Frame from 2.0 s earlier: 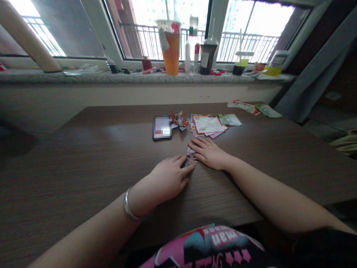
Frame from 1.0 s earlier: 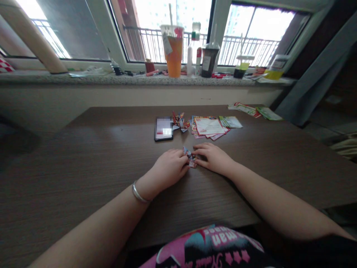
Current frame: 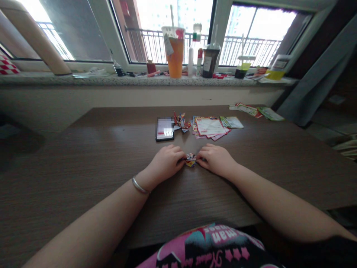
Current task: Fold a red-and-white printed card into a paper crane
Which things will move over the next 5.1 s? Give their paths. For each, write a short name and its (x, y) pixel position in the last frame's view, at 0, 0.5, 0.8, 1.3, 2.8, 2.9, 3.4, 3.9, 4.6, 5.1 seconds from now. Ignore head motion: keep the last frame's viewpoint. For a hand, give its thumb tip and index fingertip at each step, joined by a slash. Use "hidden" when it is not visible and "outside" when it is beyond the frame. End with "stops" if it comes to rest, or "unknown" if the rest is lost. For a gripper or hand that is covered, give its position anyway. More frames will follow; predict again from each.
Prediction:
right hand: (197, 161)/(198, 161) (199, 159)/(200, 160) (195, 160)/(193, 154) (196, 160)/(193, 159) (200, 159)/(199, 160) (200, 157)/(198, 158) (200, 160)/(194, 157) (197, 157)/(196, 157) (199, 158)/(198, 159) (199, 160)/(199, 162)

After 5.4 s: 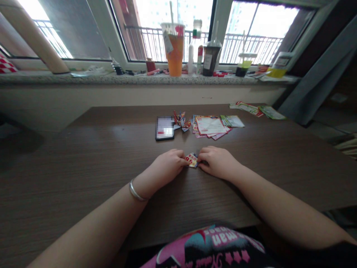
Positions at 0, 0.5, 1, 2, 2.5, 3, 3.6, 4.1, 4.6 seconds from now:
folded red-and-white printed card: (192, 160) (191, 160) (189, 160) (189, 158) (189, 158) (186, 165) (191, 150) stops
left hand: (183, 164)/(189, 166) (181, 167)/(181, 169) (177, 164)/(172, 167) (189, 165)/(189, 158) (189, 153)/(188, 156) (185, 148)/(180, 159) (192, 154)/(191, 161) (197, 159)/(192, 165) (197, 163)/(195, 163)
right hand: (199, 164)/(199, 163) (197, 163)/(200, 163) (197, 161)/(195, 159) (199, 156)/(199, 158) (193, 160)/(193, 163) (188, 166)/(191, 172) (194, 154)/(196, 163) stops

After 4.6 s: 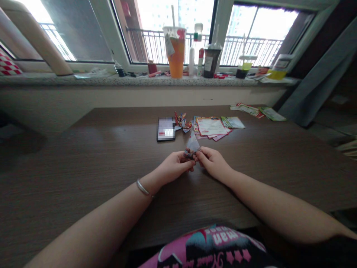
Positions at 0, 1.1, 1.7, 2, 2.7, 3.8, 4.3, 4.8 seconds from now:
folded red-and-white printed card: (192, 149) (196, 162) (192, 151) (191, 150) (191, 156) (190, 158) (192, 160) (193, 163)
left hand: (198, 163)/(196, 163) (196, 163)/(192, 169) (189, 153)/(187, 150) (188, 153)/(186, 148) (187, 161)/(185, 157) (186, 162)/(189, 160) (186, 163)/(190, 164) (186, 164)/(190, 165)
right hand: (195, 153)/(197, 161) (195, 150)/(203, 156) (194, 154)/(199, 149) (195, 154)/(198, 147) (196, 160)/(196, 154) (197, 161)/(195, 162) stops

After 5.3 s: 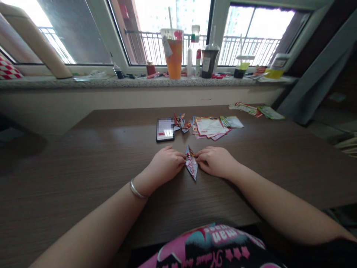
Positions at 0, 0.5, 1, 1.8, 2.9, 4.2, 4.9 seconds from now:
left hand: (184, 164)/(187, 164) (187, 164)/(187, 163) (187, 166)/(184, 156) (186, 159)/(192, 160) (186, 161)/(185, 156) (184, 162)/(189, 162) (185, 164)/(189, 165)
right hand: (198, 162)/(196, 162) (195, 171)/(194, 162) (194, 166)/(192, 157) (198, 164)/(197, 162) (193, 163)/(194, 155) (198, 161)/(192, 162) (197, 163)/(192, 165)

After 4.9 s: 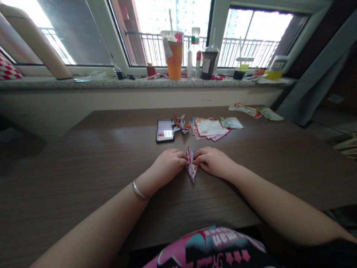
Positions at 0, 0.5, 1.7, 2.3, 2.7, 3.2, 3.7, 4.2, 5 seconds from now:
right hand: (198, 163)/(193, 165) (197, 165)/(195, 165) (198, 163)/(191, 153) (199, 159)/(191, 156) (195, 165)/(194, 162) (194, 165)/(192, 163) (194, 163)/(194, 163) (194, 164)/(193, 163) (193, 163)/(200, 165)

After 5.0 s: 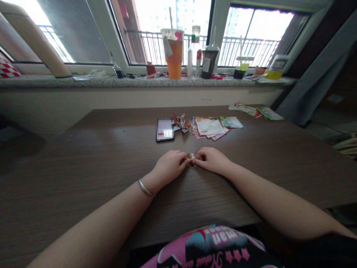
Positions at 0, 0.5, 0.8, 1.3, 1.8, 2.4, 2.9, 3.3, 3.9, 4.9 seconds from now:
left hand: (189, 161)/(185, 164) (189, 161)/(185, 164) (190, 161)/(185, 165) (189, 161)/(184, 164) (190, 161)/(185, 162) (190, 162)/(186, 162) (188, 162)/(187, 162) (186, 162)/(186, 164) (186, 163)/(189, 162) (188, 167)/(194, 160)
right hand: (193, 162)/(200, 164) (193, 159)/(200, 163) (194, 160)/(199, 162) (195, 161)/(198, 162) (194, 161)/(196, 160) (194, 162)/(196, 162) (197, 162)/(197, 161) (195, 162)/(198, 162) (195, 162)/(198, 161) (196, 157)/(195, 156)

